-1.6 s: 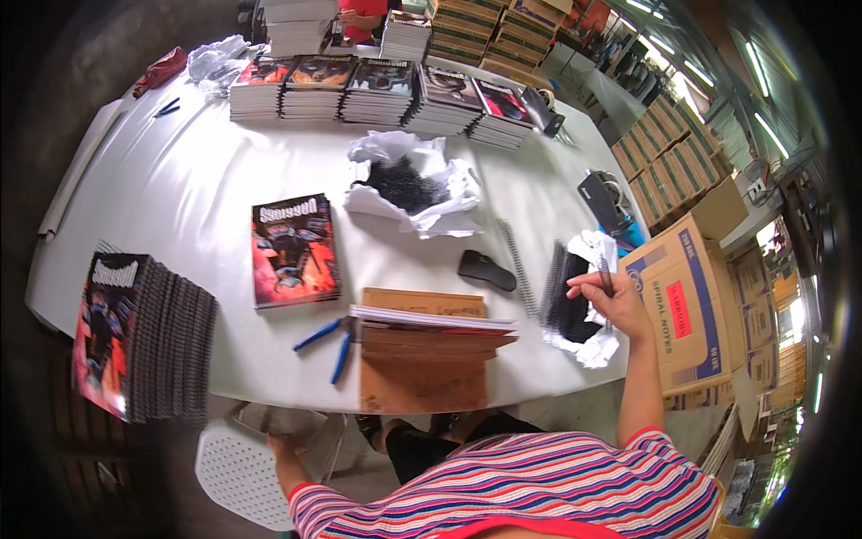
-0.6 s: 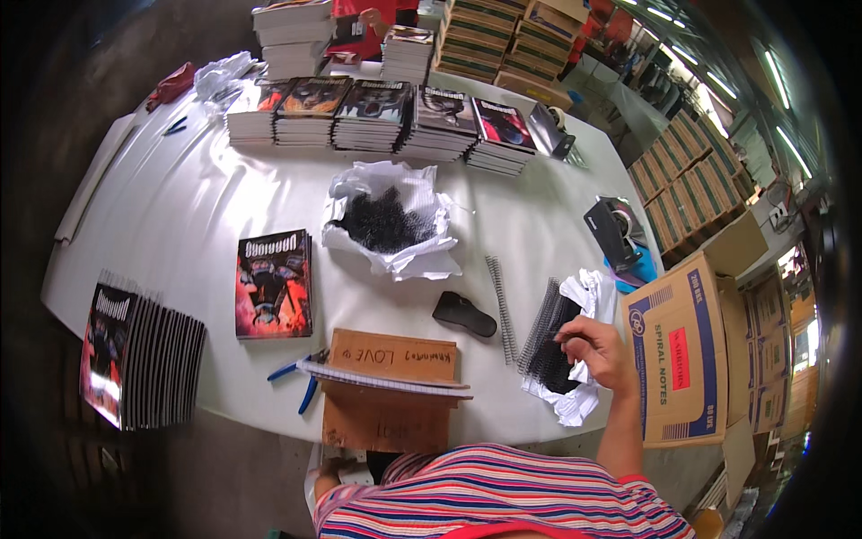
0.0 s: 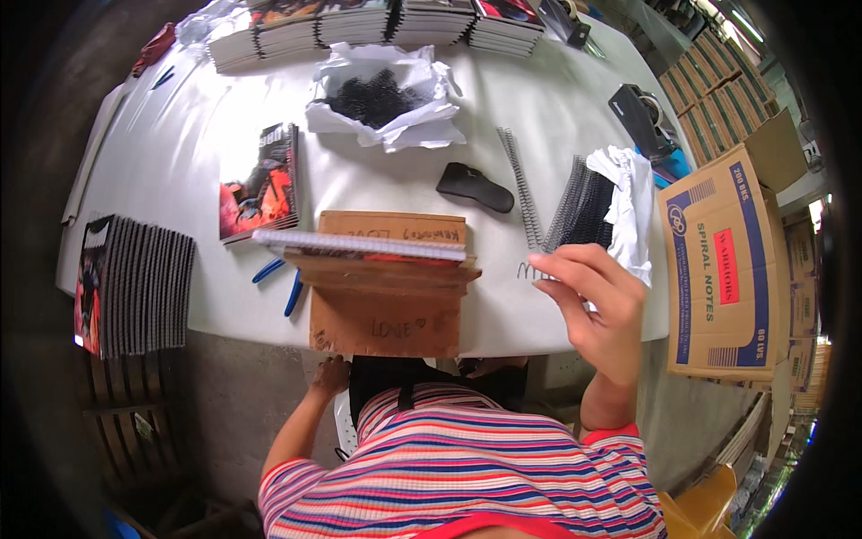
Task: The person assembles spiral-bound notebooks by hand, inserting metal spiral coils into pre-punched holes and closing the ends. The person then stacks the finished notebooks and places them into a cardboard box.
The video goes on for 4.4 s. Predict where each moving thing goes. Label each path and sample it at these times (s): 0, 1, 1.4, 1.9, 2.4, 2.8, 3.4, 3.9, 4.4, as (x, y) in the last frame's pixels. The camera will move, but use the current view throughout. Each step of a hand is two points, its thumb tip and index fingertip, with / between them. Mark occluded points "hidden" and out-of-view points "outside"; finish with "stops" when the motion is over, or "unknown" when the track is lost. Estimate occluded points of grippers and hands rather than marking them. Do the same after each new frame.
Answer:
wooden binding stand: (388, 286) (400, 294) (426, 311) (424, 311) (419, 313) (420, 314) (432, 307) (429, 308) (420, 314)
black rubber pad: (474, 187) (474, 187) (474, 187) (474, 187) (474, 187) (474, 187) (474, 187) (564, 337) (508, 245)
Warriors notebook: (361, 248) (385, 247) (434, 271) (432, 267) (432, 267) (432, 270) (426, 272) (426, 271) (418, 267)
black spiral coil: (545, 274) (579, 295) (613, 299) (573, 293) (548, 300) (554, 300) (556, 317) (536, 316) (556, 304)
left hand: (349, 376)/(348, 370) (482, 251)/(454, 260) (531, 292)/(499, 276) (531, 300)/(517, 277) (528, 297)/(525, 266) (533, 304)/(523, 264) (508, 307)/(479, 274) (513, 306)/(468, 278) (518, 302)/(484, 237)
right hand: (544, 287)/(546, 265) (577, 260)/(585, 232) (621, 267)/(629, 234) (560, 295)/(560, 270) (547, 321)/(538, 291) (546, 319)/(546, 290) (548, 203)/(529, 185) (572, 314)/(564, 309) (528, 238)/(515, 225)

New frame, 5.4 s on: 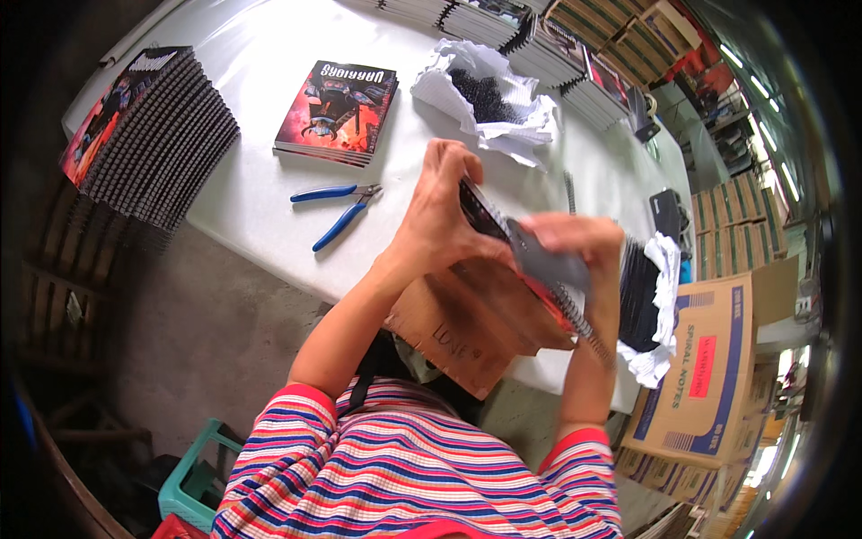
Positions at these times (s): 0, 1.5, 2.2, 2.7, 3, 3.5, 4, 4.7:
wooden binding stand: (471, 313) (489, 284) stops
black rubber pad: (550, 263) hidden hidden hidden hidden hidden (551, 232) (551, 232)
Warriors notebook: (523, 263) (503, 271) (573, 342) (295, 461) hidden (117, 108) (128, 109) (118, 103)
Warriors notebook: (335, 109) (335, 109) (335, 109) (335, 109) (335, 109) (335, 109) (335, 109) (355, 91)
black spiral coil: (552, 290) (339, 392) hidden hidden hidden (41, 126) (74, 99) (45, 119)
left hand: (514, 259)/(472, 174) (360, 124)/(377, 149) (417, 183)/(431, 160) (67, 376)/(73, 307) unknown
right hand: (544, 240)/(536, 225) (559, 224)/(568, 183) (617, 304)/(638, 285) (441, 377)/(455, 239) unknown

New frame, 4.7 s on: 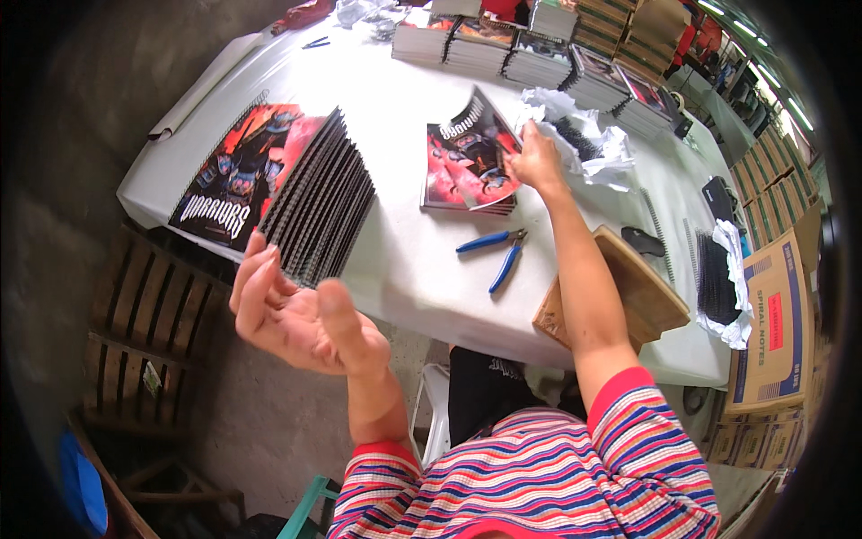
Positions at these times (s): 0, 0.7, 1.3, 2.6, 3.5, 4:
Warriors notebook: (474, 151) (604, 329) (616, 307) (623, 248) (615, 255) (618, 259)
black spiral coil: (656, 232) (656, 232) (656, 232) (671, 216) (688, 287) (680, 299)
left hand: (330, 280)/(252, 266) (543, 310)/(541, 280) (558, 315)/(562, 284) (563, 256)/(550, 208) (676, 288)/(666, 271) (682, 293)/(669, 259)
right hand: (505, 155)/(524, 141) (635, 344)/(669, 322) (632, 333)/(643, 320) (675, 213)/(674, 208) (695, 286)/(698, 267) (692, 296)/(686, 283)

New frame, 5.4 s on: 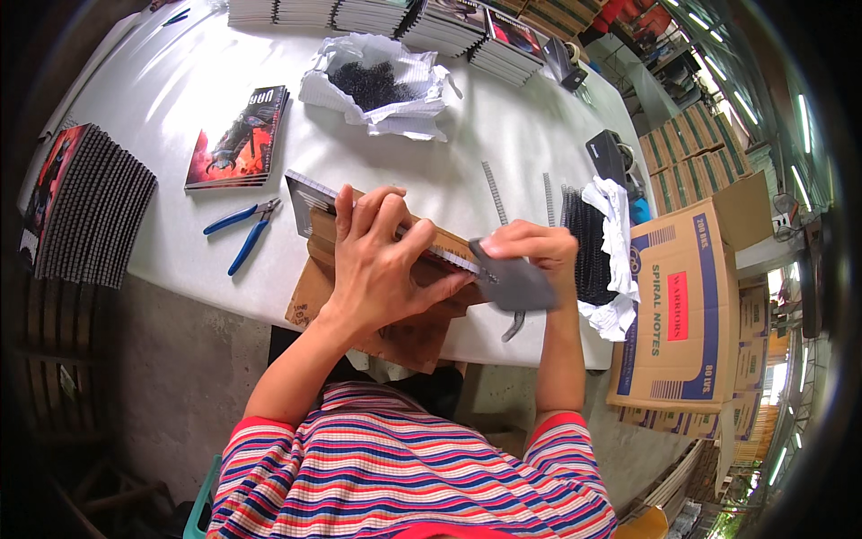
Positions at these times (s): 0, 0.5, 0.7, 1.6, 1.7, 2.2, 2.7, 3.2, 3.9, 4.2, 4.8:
wooden binding stand: (384, 290) (379, 299) (378, 301) (378, 300) (353, 320) stops
black rubber pad: (515, 279) (534, 256) (525, 251) (447, 172) (399, 206) (342, 159) (448, 188) hidden hidden hidden hidden
Warriors notebook: (384, 226) (383, 228) (386, 229) (408, 228) (401, 221) (402, 212) (406, 225) (393, 224) (379, 242) (290, 239) (89, 93)
black spiral coil: (512, 313) (506, 292) (508, 281) (465, 236) (476, 241) (427, 210) (431, 216) (309, 225) (314, 232) (255, 253) (96, 159)
left hand: (455, 274)/(423, 237) (455, 274)/(423, 219) (457, 270)/(424, 196) (392, 225)/(325, 164) (385, 221)/(315, 158) (378, 222)/(308, 157) (344, 153)/(297, 150) (240, 107)/(265, 119) (239, 173)/(248, 141) (138, 218)/(153, 211) unknown
right hand: (493, 268)/(494, 255) (493, 249)/(488, 238) (479, 235)/(473, 225) (439, 199)/(422, 180) (424, 199)/(401, 189) (386, 180)/(355, 156) (470, 195)/(460, 160) (460, 177)/(455, 140) (429, 209)/(396, 173) (308, 199)/(244, 168) unknown

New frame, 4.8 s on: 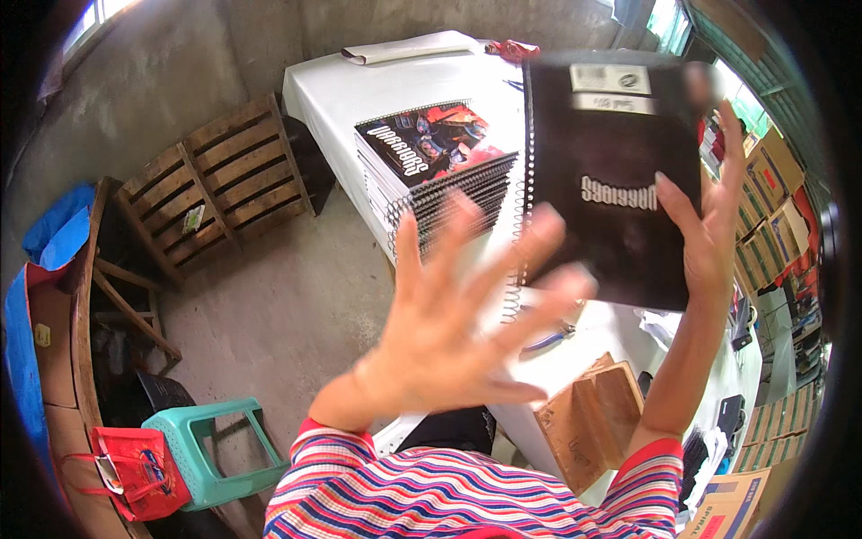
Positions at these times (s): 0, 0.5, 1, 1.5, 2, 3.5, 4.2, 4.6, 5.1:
Warriors notebook: (613, 182) (430, 90) (431, 141) (444, 142) stops
Warriors notebook: (563, 253) (563, 253) (563, 253) (565, 257) (605, 374) (627, 394) stops
black spiral coil: (527, 189) (464, 137) (460, 176) (492, 171) hidden hidden hidden hidden hidden
black spiral coil: hidden hidden hidden hidden hidden (688, 400) (660, 473) (671, 447) (659, 454)
left hand: (538, 329)/(529, 223) (389, 108)/(389, 97) (368, 107)/(352, 102) (362, 148)/(305, 125) (572, 346)/(581, 297) (573, 362)/(588, 340) (650, 453)/(669, 424) stops
right hand: (667, 172)/(708, 104) (524, 90)/(538, 77) (516, 141)/(524, 126) (572, 273)/(597, 275) (651, 408)/(660, 382) (685, 430)/(687, 413) (683, 440)/(688, 426) (666, 452)/(674, 441) (663, 455)/(660, 448)

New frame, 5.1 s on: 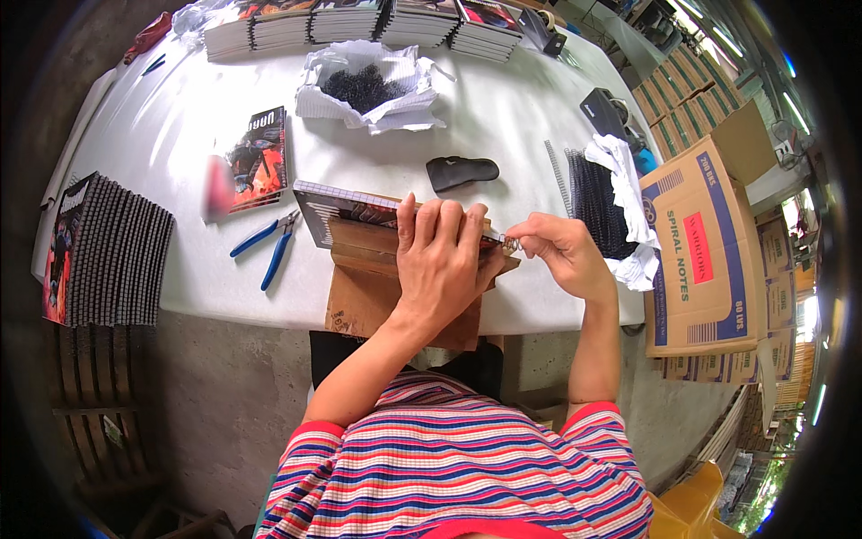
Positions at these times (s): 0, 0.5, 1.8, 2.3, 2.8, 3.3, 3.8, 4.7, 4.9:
wooden binding stand: (401, 276) (403, 276) (405, 268) (417, 287) (411, 282) stops
black rubber pad: (462, 172) (462, 172) (472, 217) (495, 174) (467, 216) (366, 166) (365, 139) (452, 170) (448, 166)
Warriors notebook: (393, 216) (399, 222) (395, 220) (419, 219) (410, 223) (405, 209) (403, 209) (409, 211) (383, 193)
black spiral coil: (515, 245) (527, 250) (536, 260) (509, 230) (506, 240) (432, 201) (426, 198) (419, 200) (417, 198)
left hand: (498, 248)/(482, 208) (474, 245)/(445, 220) (472, 252)/(428, 194) (432, 226)/(368, 191) (427, 226)/(367, 185) (400, 211)/(311, 169) (392, 207)/(306, 180) (364, 178)/(316, 179) (298, 160)/(254, 123)
right hand: (523, 242)/(511, 236) (522, 223)/(507, 224) (496, 217)/(497, 221) (476, 177)/(477, 179) (447, 188)/(433, 177) (406, 179)/(377, 166) (388, 164)/(360, 152) (479, 172)/(458, 159) (476, 164)/(457, 126)

